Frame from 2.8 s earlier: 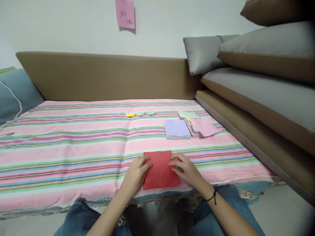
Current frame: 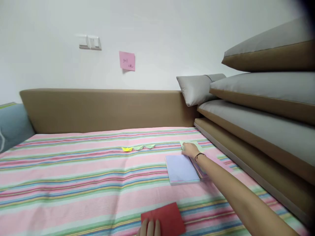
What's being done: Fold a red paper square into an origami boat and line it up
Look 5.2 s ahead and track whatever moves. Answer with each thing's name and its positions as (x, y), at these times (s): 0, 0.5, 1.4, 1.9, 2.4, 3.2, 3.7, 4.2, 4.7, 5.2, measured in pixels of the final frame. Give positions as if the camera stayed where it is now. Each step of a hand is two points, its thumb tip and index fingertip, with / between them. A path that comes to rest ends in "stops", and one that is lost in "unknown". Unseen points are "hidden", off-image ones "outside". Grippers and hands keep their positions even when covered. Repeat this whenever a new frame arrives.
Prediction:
pale green paper sheet: (191, 147) (188, 145) (182, 165) stops
pink paper sheet: (215, 165) (215, 165) (215, 165) (215, 165) (210, 161) (209, 160) (205, 160) (209, 165) (206, 161) (214, 170)
right hand: (182, 150)/(183, 147) (180, 143)/(181, 141) (170, 175)/(173, 175) (169, 169)/(172, 158) (222, 176)/(209, 165) (208, 171)/(199, 163) (199, 154)/(196, 149) (194, 161)/(191, 154) (199, 151)/(195, 145) outside

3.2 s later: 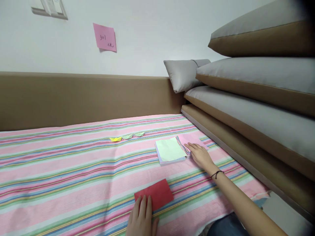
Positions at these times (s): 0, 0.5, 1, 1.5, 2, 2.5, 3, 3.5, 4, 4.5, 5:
red paper square: (154, 196) (154, 196) (154, 196) (154, 196) (155, 200) (158, 199) (157, 207) (166, 227) (162, 213) stops
left hand: (149, 214)/(150, 198) (148, 214)/(150, 199) (148, 213)/(151, 199) (149, 213)/(152, 198) (157, 229)/(158, 206) (145, 223)/(137, 204) (148, 224)/(152, 215) outside (148, 227)/(143, 219) (148, 231)/(150, 218) outside/(149, 235)
right hand: (192, 151)/(185, 145) (185, 137)/(183, 134) (181, 144)/(178, 138) (184, 135)/(181, 130) (167, 230)/(157, 209) (174, 215)/(171, 189) (172, 212)/(163, 202) (186, 221)/(176, 230) (177, 216)/(183, 223) (178, 226)/(169, 227) (187, 232)/(178, 228)

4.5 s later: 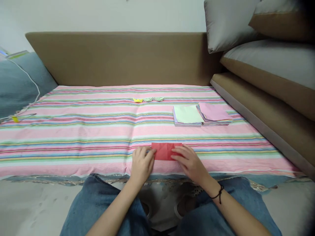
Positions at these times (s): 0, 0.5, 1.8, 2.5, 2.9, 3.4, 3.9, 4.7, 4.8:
left hand: (155, 156)/(157, 151) (153, 167)/(155, 159) (156, 156)/(154, 161) (179, 169)/(176, 151) (180, 171)/(176, 151) (172, 162)/(168, 145) (161, 157)/(163, 148) (168, 165)/(167, 150) (169, 165)/(167, 150)
right hand: (179, 160)/(171, 158) (185, 166)/(178, 162) (181, 155)/(182, 162) (179, 151)/(183, 156) (180, 150)/(182, 155) (180, 149)/(183, 155) (179, 149)/(184, 141) (180, 149)/(184, 145) (180, 149)/(184, 145)

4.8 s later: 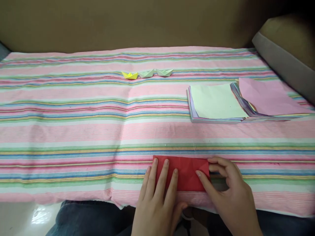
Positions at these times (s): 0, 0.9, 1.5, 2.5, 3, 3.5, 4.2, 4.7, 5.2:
left hand: (181, 197)/(178, 170) (188, 213)/(190, 173) (183, 205)/(190, 173) (174, 205)/(188, 174) (174, 204)/(190, 177) (175, 210)/(182, 175) (177, 213)/(176, 193) (174, 208)/(171, 189) (172, 212)/(165, 190)
right hand: (201, 170)/(209, 161) (207, 165)/(214, 158) (207, 164)/(213, 156) (201, 204)/(186, 194) (225, 214)/(209, 200) (187, 194)/(174, 174) (182, 190)/(171, 171) stops

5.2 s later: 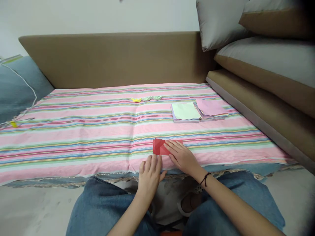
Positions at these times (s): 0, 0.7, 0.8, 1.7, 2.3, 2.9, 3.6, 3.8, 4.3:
red paper square: (167, 147) (168, 147) (168, 148) (168, 148) (168, 147) (168, 147) (164, 146) (162, 149) (160, 146)
left hand: (165, 169)/(161, 156) (162, 167)/(161, 156) (161, 166)/(159, 155) (155, 167)/(155, 157) (169, 170)/(165, 149) (166, 169)/(159, 149) (170, 155)/(169, 155) (163, 156)/(166, 156) (163, 153)/(162, 156)
right hand: (171, 155)/(164, 145) (171, 155)/(164, 145) (171, 154)/(164, 145) (171, 155)/(164, 145) (170, 155)/(164, 145) (176, 158)/(172, 143) (177, 155)/(172, 153) (178, 157)/(173, 156) (173, 151)/(176, 154)

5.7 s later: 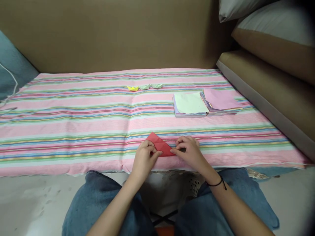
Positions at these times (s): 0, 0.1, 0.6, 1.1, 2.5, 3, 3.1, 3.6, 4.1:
left hand: (161, 150)/(157, 157) (160, 149)/(157, 157) (159, 150)/(164, 145) (160, 155)/(166, 147) (168, 166)/(165, 148) (168, 164)/(166, 146) (168, 160)/(164, 143) (167, 156)/(164, 158) (162, 148)/(161, 153)
right hand: (170, 148)/(177, 154) (169, 147)/(177, 154) (170, 148)/(177, 153) (169, 149)/(177, 153) (177, 158)/(173, 149) (176, 154)/(175, 144) (175, 154)/(175, 143) (176, 155)/(179, 157) (176, 150)/(180, 154)

